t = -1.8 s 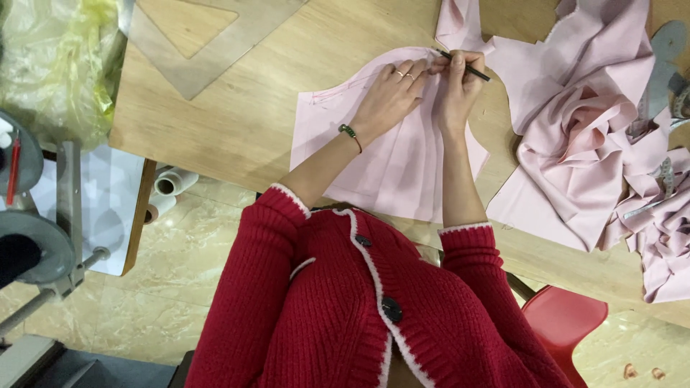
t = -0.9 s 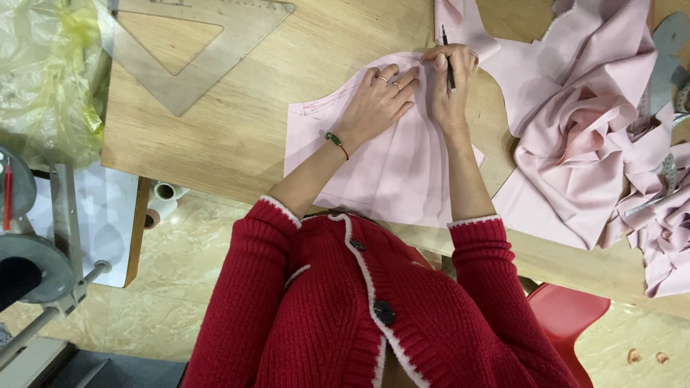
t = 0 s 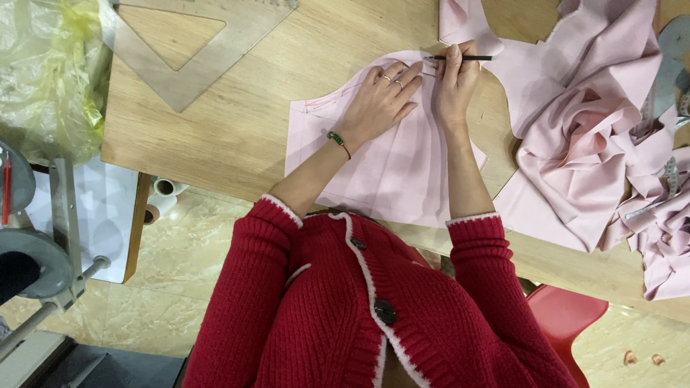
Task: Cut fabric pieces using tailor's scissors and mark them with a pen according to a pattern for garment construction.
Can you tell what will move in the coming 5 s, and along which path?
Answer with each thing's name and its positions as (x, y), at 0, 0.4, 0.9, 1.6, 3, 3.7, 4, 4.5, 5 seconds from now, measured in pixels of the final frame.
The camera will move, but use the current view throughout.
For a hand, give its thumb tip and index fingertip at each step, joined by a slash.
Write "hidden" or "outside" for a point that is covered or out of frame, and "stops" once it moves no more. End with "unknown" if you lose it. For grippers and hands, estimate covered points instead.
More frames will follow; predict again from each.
pink fabric sleeve piece: (386, 145) (386, 145) (386, 145) (386, 145) (386, 145) (426, 141) (394, 137) (316, 130) (394, 152)
black pen: (460, 58) (456, 57) (469, 55) (457, 58) (490, 183) (471, 126) (461, 98) stops
left hand: (418, 102)/(418, 75) (418, 101)/(418, 78) (416, 101)/(415, 84) (415, 105)/(419, 80) (300, 153)/(292, 155) (398, 169)/(383, 138) (375, 150)/(371, 128) (280, 149)/(289, 136) (368, 172)/(387, 159)
right hand: (457, 44)/(448, 60) (450, 46)/(443, 61) (466, 44)/(453, 55) (451, 47)/(441, 62) (506, 178)/(495, 168) (482, 171)/(481, 165) (428, 177)/(429, 165) (367, 177)/(372, 164) (461, 156)/(411, 161)

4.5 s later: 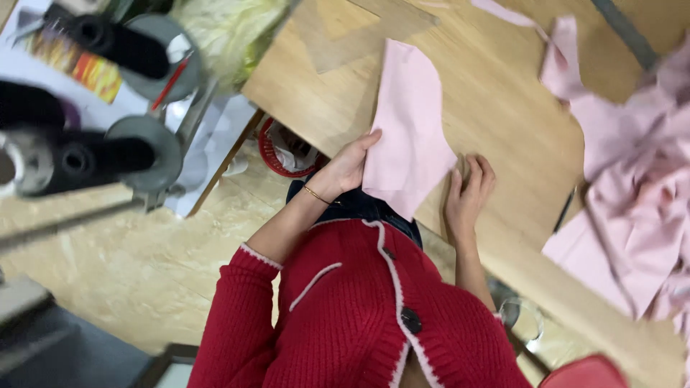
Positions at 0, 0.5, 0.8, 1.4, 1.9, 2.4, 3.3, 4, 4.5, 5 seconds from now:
pink fabric sleeve piece: (410, 129) (487, 156) (477, 138) outside hidden hidden hidden hidden hidden hidden
large pink fabric piece with a narrow tail: (636, 183) (636, 183) (636, 183) (636, 183) (636, 183) (594, 138) (638, 151) stops
bunch of pink fabric scraps: outside outside outside outside outside outside (686, 225) (590, 215) (547, 183) (543, 182)
left hand: (384, 130)/(386, 127) (462, 165)/(479, 160) (483, 148)/(465, 128) (481, 169)/(460, 142) (580, 197)/(586, 160) (587, 200)/(589, 168) (678, 275)/outside (583, 219)/(587, 213) (547, 177)/(548, 162) (536, 194)/(538, 159)
right hand: (458, 170)/(469, 157) (567, 157)/(511, 158) (522, 139)/(508, 136) outside outside (602, 155)/(651, 143) outside (688, 199)/outside (630, 209)/(636, 202) unknown

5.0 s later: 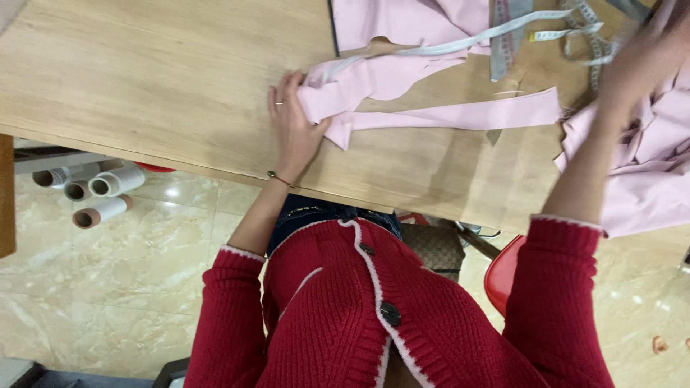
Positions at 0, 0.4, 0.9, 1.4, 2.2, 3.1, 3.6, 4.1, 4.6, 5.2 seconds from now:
bunch of pink fabric scraps: (345, 95) (344, 96) (230, 71) (275, 75) (272, 77) (272, 77) (279, 81) (265, 74) (149, 48) (360, 119)
measuring tape: (561, 38) (563, 30) (583, 45) (599, 54) (594, 79) (544, 68) stops
left hand: (332, 113)/(301, 73) (332, 111)/(308, 76) (197, 79)/(162, 59) (311, 91)/(282, 65) (322, 103)/(310, 72) (13, 157)/outside (231, 104)/(192, 59) (212, 83)/(200, 68) (121, 74)/(116, 59) (381, 168)/(398, 142)

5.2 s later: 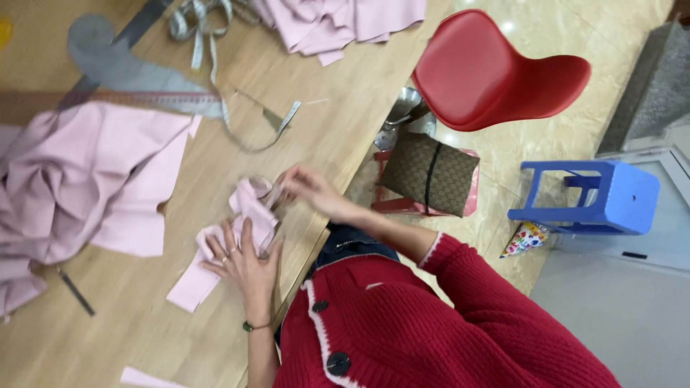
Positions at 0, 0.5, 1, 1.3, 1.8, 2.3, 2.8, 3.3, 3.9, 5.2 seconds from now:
bunch of pink fabric scraps: (229, 237) (213, 226) (192, 252) (164, 315) outside outside outside outside outside hidden
small triangular pink scrap: (146, 378) (146, 378) (146, 378) (146, 378) (144, 387) (28, 359) hidden hidden hidden hidden
left hand: (271, 241)/(249, 222) (196, 239)/(186, 245) (225, 295)/(172, 321) outside/(188, 370) outside outside outside outside outside (91, 282)/(74, 294)
right hand: (283, 185)/(282, 186) (250, 231)/(220, 183) (186, 297)/(168, 276) (140, 374)/(150, 365) outside outside outside outside outside (187, 265)/(167, 251)

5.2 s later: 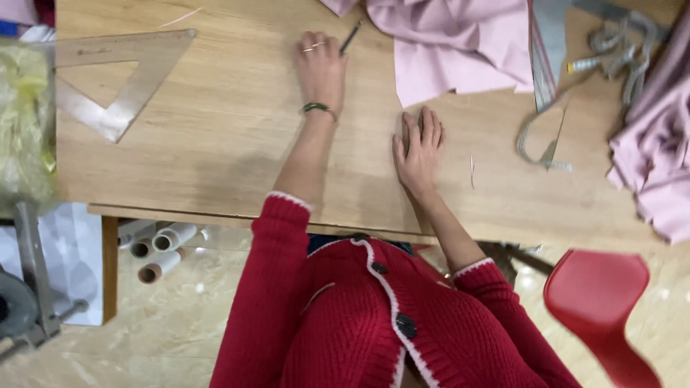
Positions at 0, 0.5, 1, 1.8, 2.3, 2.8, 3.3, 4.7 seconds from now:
large pink fabric piece with a narrow tail: (458, 38) (458, 38) (458, 38) (458, 38) (444, 45) (368, 31) (318, 53) (364, 47)
left hand: (345, 56)/(333, 47) (94, 238)/(105, 233) (29, 285)/(12, 300) (298, 52)/(293, 35) (290, 20)/(297, 15) (72, 103)/(63, 79) (265, 74)/(254, 59) (333, 93)/(307, 53)
right hand: (398, 135)/(407, 114) (379, 131)/(379, 111) (362, 129)/(359, 111) (324, 138)/(322, 139) (484, 98)/(498, 85) (423, 74)/(437, 47) (346, 84)/(347, 66) (333, 44)/(339, 19)

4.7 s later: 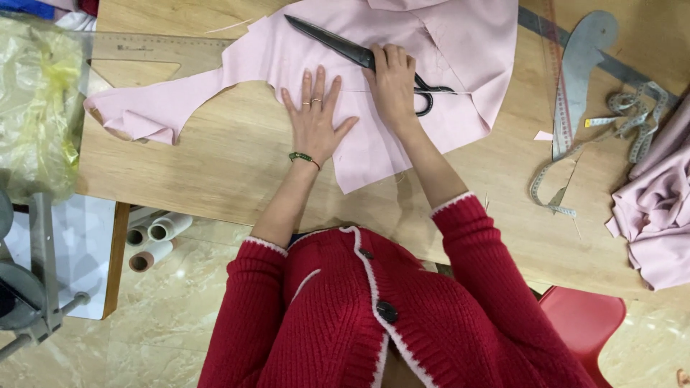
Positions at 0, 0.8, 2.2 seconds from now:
large pink fabric piece with a narrow tail: (394, 75) (394, 75) (268, 107)
black tailor's scissors: (372, 60) (577, 104) (550, 173)
left hand: (359, 115)/(338, 75) (244, 108)/(224, 67) (176, 147)/(151, 131)
right hand: (364, 68)/(374, 47) (570, 125)/(595, 120) (317, 144)/(315, 135)

